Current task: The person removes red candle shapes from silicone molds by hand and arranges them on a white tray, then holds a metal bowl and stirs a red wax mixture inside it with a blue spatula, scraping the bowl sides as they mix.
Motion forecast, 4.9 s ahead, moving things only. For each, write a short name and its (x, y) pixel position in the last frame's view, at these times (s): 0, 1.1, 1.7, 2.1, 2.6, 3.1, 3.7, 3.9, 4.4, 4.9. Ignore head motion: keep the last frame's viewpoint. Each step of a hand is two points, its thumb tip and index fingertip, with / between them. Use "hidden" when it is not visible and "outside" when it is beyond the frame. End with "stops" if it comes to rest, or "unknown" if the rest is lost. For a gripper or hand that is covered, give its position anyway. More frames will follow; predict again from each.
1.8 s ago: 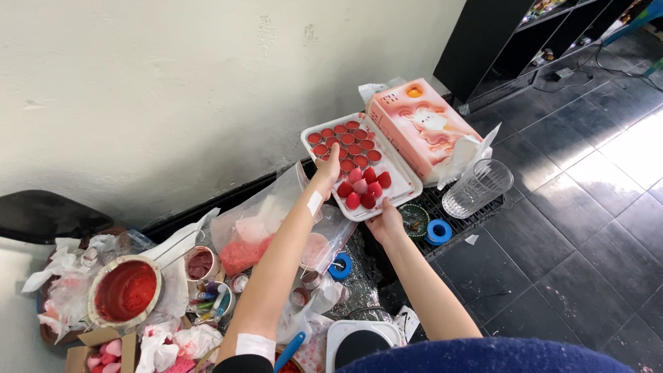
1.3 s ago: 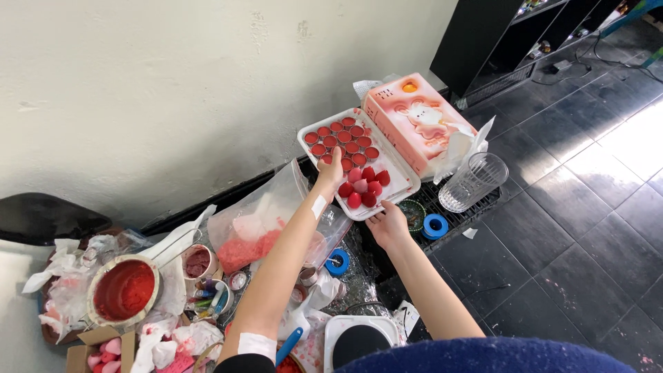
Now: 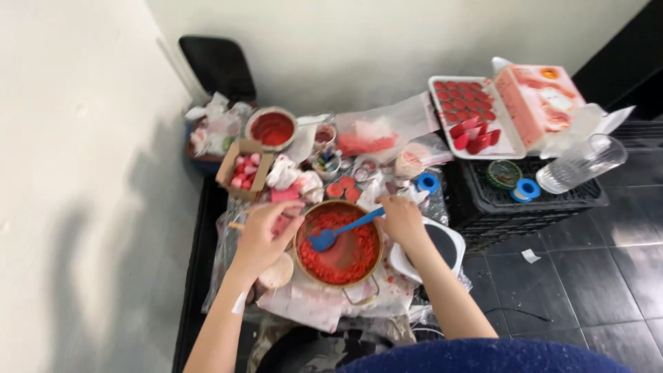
two-handled metal bowl of red wax: (338, 243) (355, 242) (356, 244) (356, 246) (351, 250) (354, 247) (387, 259) (408, 255) (409, 246) (450, 248)
blue spatula: (347, 227) (359, 272) stops
white paper cup: (276, 270) (244, 255) (235, 235) (252, 211) (323, 165) (362, 160) (369, 158) stops
wax-stained white paper sheet: (311, 282) (311, 282) (311, 282) (311, 282) (311, 282) (311, 282) (311, 282) (311, 282) (370, 291) (344, 279)
left hand: (301, 221)/(300, 206) (254, 271)/(221, 233) (241, 250)/(214, 216) (259, 226)/(232, 191) (326, 183)/(309, 143) (362, 176)/(354, 134) (368, 173)/(365, 141) (355, 194)/(357, 179) (356, 266)/(352, 243) (312, 284)/(312, 266)
right hand: (377, 217)/(378, 200) (379, 258)/(378, 251) (376, 287)/(393, 299) (378, 293)/(391, 299) (377, 293)/(370, 296) (394, 289)/(384, 299) (444, 296)/(426, 303) (469, 293)/(458, 307) (469, 290)/(457, 305) (509, 292)/(497, 308)

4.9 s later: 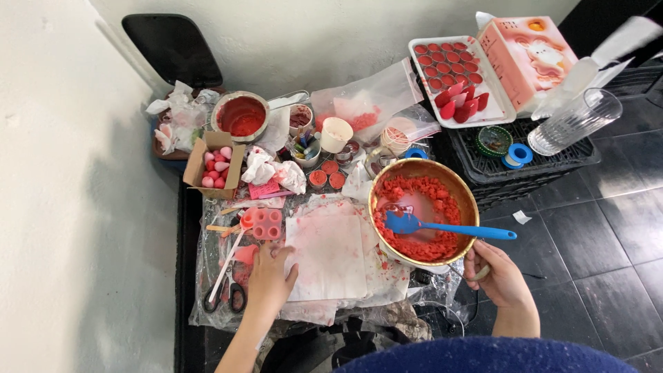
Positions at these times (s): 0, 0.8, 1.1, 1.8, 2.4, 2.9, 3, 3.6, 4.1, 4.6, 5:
two-handled metal bowl of red wax: (424, 211) (437, 222) (433, 213) (432, 207) (434, 214) (436, 218) stops
blue spatula: (449, 228) (465, 228) (509, 216) (456, 241) (472, 232) (470, 240) (470, 240) (470, 240) (470, 240) (470, 243) (511, 250)
left hand: (295, 267)/(292, 250) (388, 186)/(389, 168) (378, 192)/(380, 165) (376, 198)/(379, 180) (380, 199)/(381, 182) (378, 202)/(381, 186) stops
right hand: (481, 242)/(471, 258) (513, 216)/(503, 213) (558, 219)/(547, 216) (487, 240)/(470, 253) (508, 222)/(507, 227) (515, 283)/(517, 287) (466, 282)/(462, 285) (439, 285)/(423, 283) (433, 286)/(422, 282) (511, 263)/(519, 251) (537, 263)/(535, 262)

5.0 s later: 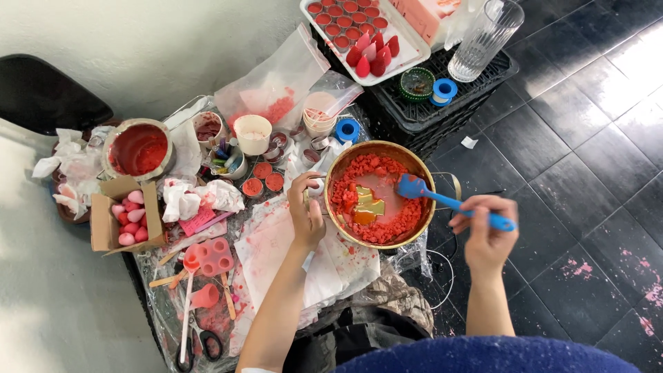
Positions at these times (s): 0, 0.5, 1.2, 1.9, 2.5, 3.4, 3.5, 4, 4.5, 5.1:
blue spatula: (454, 204) (422, 207) (427, 190) (445, 221) (421, 220) (442, 199) (432, 194) (405, 183) (431, 172) (448, 155)
right hand: (482, 206)/(480, 204) (419, 216)/(425, 206) (432, 192)/(435, 192) (454, 205)/(450, 213) (429, 213)/(431, 217) (439, 200)/(454, 193) (431, 199)/(439, 191) (404, 185)/(404, 185) (431, 171)/(427, 168) (458, 142)/(448, 147)

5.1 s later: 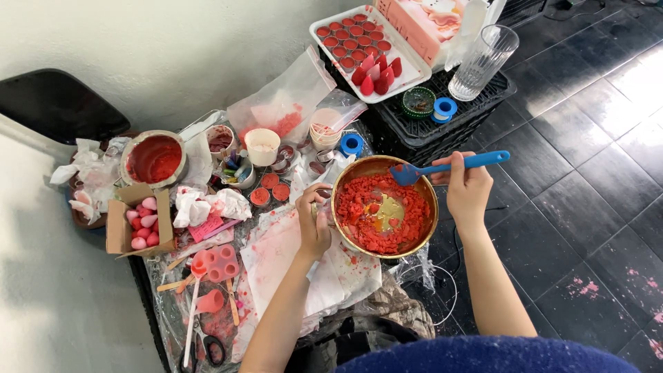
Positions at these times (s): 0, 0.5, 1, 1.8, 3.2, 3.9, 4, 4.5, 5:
blue spatula: (449, 166) (437, 158) (438, 165) (425, 197) (419, 220) (426, 216) (419, 230) (426, 216) (436, 239)
left hand: (323, 213)/(322, 199) (324, 211)/(323, 199) (322, 209)/(322, 200) (324, 211)/(325, 201) (330, 217)/(325, 201) (336, 220)/(324, 203) (335, 219)/(324, 201) (332, 219)/(324, 203) (344, 222)/(326, 204)
right hand: (458, 154)/(449, 159) (443, 145)/(436, 149) (438, 152)/(435, 162) (415, 182)/(425, 198) (404, 214)/(409, 215) (417, 201)/(417, 209) (412, 211)/(408, 222) (421, 201)/(417, 209) (432, 221)/(425, 236)

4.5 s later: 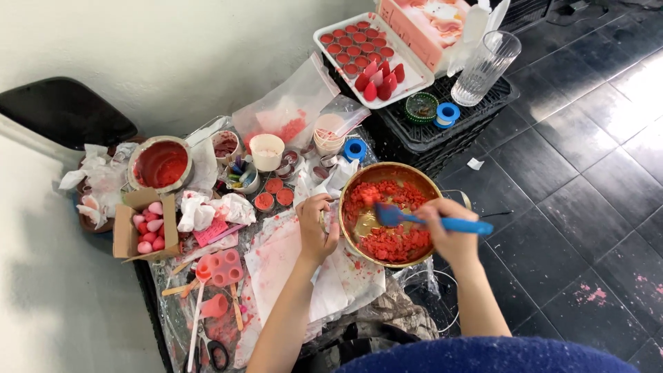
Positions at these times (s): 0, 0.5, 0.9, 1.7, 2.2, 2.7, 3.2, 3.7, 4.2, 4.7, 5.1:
blue spatula: (429, 221) (439, 244) (457, 202) (456, 182) (471, 198) (461, 211) (479, 216) (458, 209) (455, 224) (445, 226) (461, 217)
left hand: (335, 224)/(328, 208) (347, 227)/(329, 209) (346, 227)/(329, 210) (351, 228)/(329, 211) (346, 225)/(328, 211) (344, 224)/(329, 210) (344, 226)/(329, 212) (331, 225)/(327, 211) stops
right hand: (424, 206)/(420, 213) (434, 226)/(428, 240) (447, 203)/(452, 198) (445, 179)/(451, 181) (461, 188)/(468, 197) (455, 198)/(458, 209) (473, 198)/(478, 204) (452, 193)/(452, 201) (449, 208)/(446, 218) (436, 208)/(442, 221) (467, 203)/(453, 215)

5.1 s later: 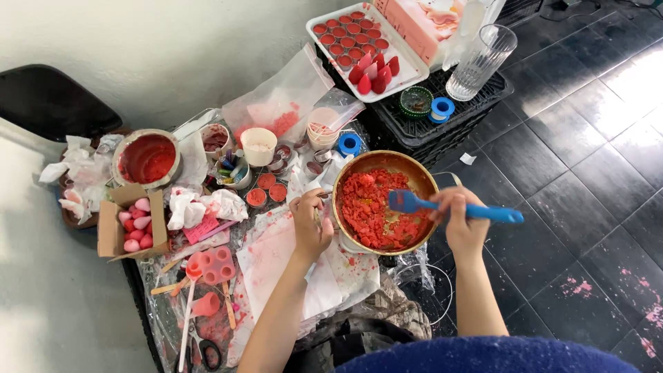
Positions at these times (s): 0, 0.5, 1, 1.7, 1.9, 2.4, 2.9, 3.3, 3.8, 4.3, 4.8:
blue spatula: (452, 208) (415, 215) (439, 216) (453, 219) (433, 221) (430, 195) (442, 182) (448, 227) (415, 220) (441, 221) (424, 212)
right hand: (458, 194)/(443, 206) (415, 211)/(410, 219) (446, 203)/(434, 219) (466, 203)/(447, 222) (435, 204)/(425, 224) (429, 177)/(423, 196) (445, 163)/(432, 181) (456, 213)/(443, 232) (416, 212)/(408, 219) (451, 202)/(440, 219) (422, 206)/(417, 211)

